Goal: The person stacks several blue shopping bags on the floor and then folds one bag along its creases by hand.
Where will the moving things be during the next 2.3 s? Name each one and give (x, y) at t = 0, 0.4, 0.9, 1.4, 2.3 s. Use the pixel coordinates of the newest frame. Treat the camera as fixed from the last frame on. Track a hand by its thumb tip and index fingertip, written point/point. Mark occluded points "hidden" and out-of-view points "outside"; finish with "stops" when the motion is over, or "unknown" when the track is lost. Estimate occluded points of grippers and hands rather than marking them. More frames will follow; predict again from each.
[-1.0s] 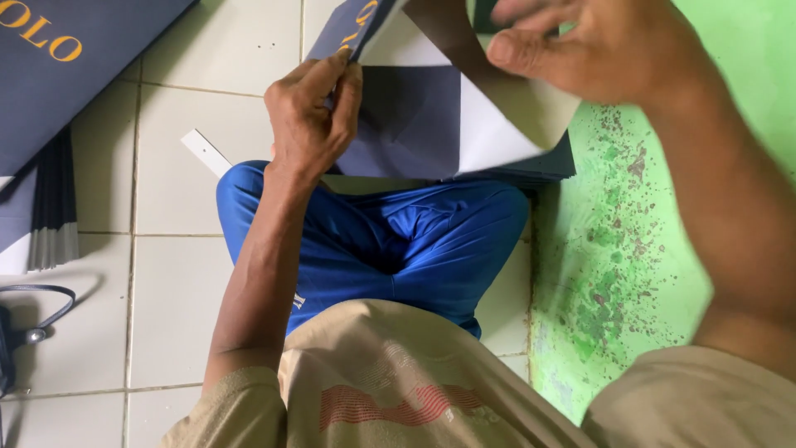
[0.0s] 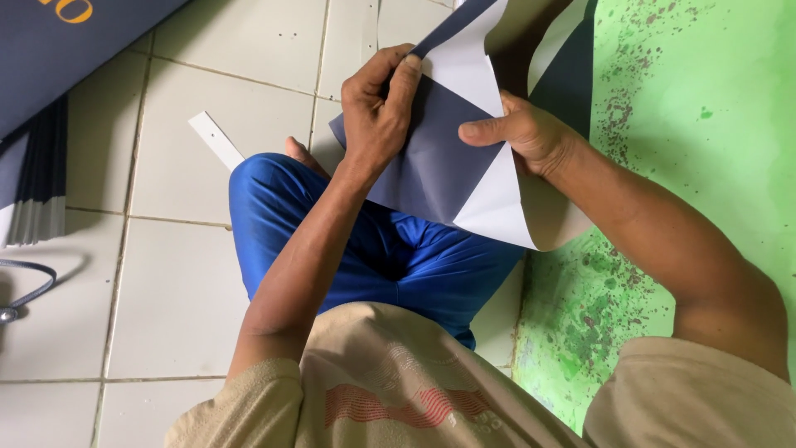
navy and white paper shopping bag: (466, 124) (449, 116) (456, 112) (462, 96) (445, 80)
left hand: (410, 60)/(426, 64) (411, 158)/(377, 117) (404, 111)/(389, 133) (389, 61)/(373, 78) (406, 61)/(410, 69)
right hand: (463, 135)/(433, 102) (436, 121)/(418, 93) (435, 122)/(420, 97) (417, 89)/(411, 51) (557, 57)/(578, 14)

